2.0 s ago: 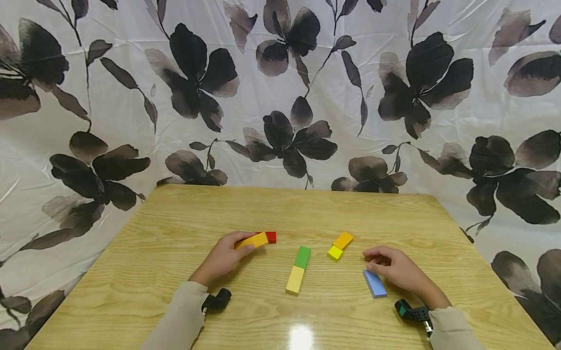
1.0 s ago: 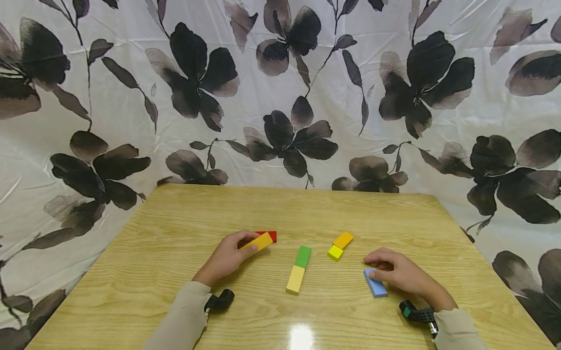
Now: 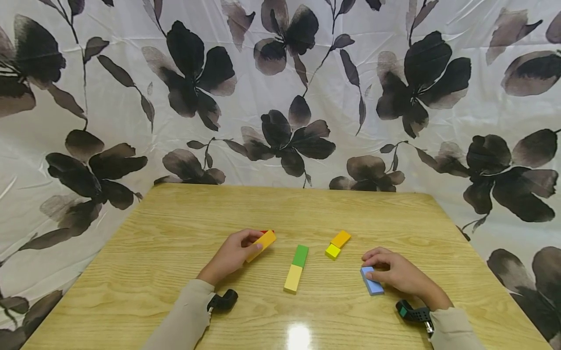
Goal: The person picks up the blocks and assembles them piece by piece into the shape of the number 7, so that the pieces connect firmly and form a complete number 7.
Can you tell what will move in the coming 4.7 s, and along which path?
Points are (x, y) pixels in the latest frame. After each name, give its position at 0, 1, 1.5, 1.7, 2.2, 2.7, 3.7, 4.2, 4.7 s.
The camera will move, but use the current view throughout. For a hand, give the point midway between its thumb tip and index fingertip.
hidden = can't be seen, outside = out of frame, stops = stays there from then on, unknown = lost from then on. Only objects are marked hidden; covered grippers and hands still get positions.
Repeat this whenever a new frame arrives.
long orange block: (261, 245) (279, 246) (288, 244) (286, 244) (290, 238) (290, 235) (293, 231) (295, 232) (300, 232)
left hand: (257, 239) (274, 240) (282, 237) (281, 237) (285, 231) (284, 226) (287, 221) (290, 222) (295, 222)

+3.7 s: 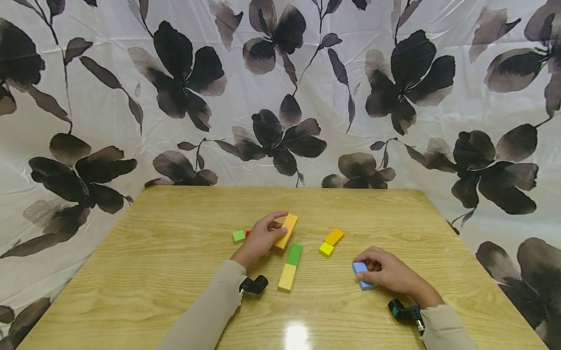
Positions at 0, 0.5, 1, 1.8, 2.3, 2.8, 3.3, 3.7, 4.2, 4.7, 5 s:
long orange block: (286, 230) (288, 231) (293, 231) (295, 230) (296, 227) (298, 226) stops
left hand: (279, 220) (283, 221) (287, 221) (288, 221) (288, 220) (289, 220) (292, 220) stops

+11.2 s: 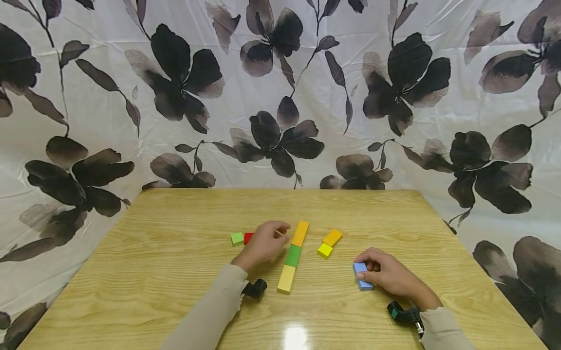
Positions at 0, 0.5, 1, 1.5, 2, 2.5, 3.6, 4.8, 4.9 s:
light blue block: (363, 276) (363, 276) (361, 276) (361, 276) (360, 273) (361, 269) (362, 263) (357, 244) (354, 241)
left hand: (282, 230) (271, 228) (258, 225) (246, 223) (242, 227) (240, 233) stops
right hand: (347, 266) (347, 266) (348, 267) (348, 270) (349, 269) (348, 265) (349, 258) (346, 238) (343, 235)

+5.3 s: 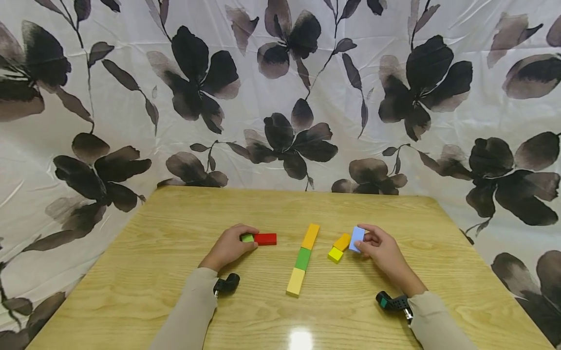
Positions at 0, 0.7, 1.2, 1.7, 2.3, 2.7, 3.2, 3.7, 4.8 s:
light blue block: (357, 239) (348, 229) (344, 221) (333, 218) (328, 216) (326, 214) (324, 215) (320, 216) (318, 216)
right hand: (347, 233) (339, 222) (335, 215) (326, 211) (321, 210) (320, 209) (317, 210) (312, 210) (310, 212)

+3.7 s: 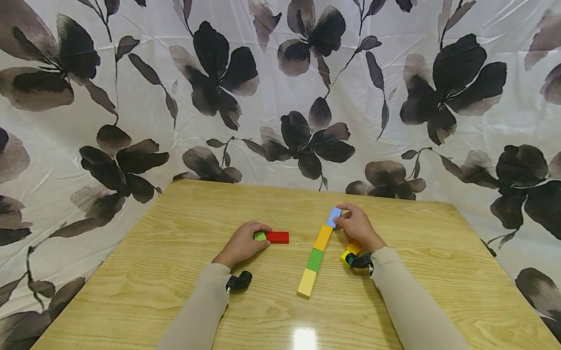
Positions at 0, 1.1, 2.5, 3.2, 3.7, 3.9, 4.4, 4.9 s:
right hand: (327, 211) (324, 213) (324, 213) (324, 213) (323, 215) (323, 214) (330, 211) (343, 214)

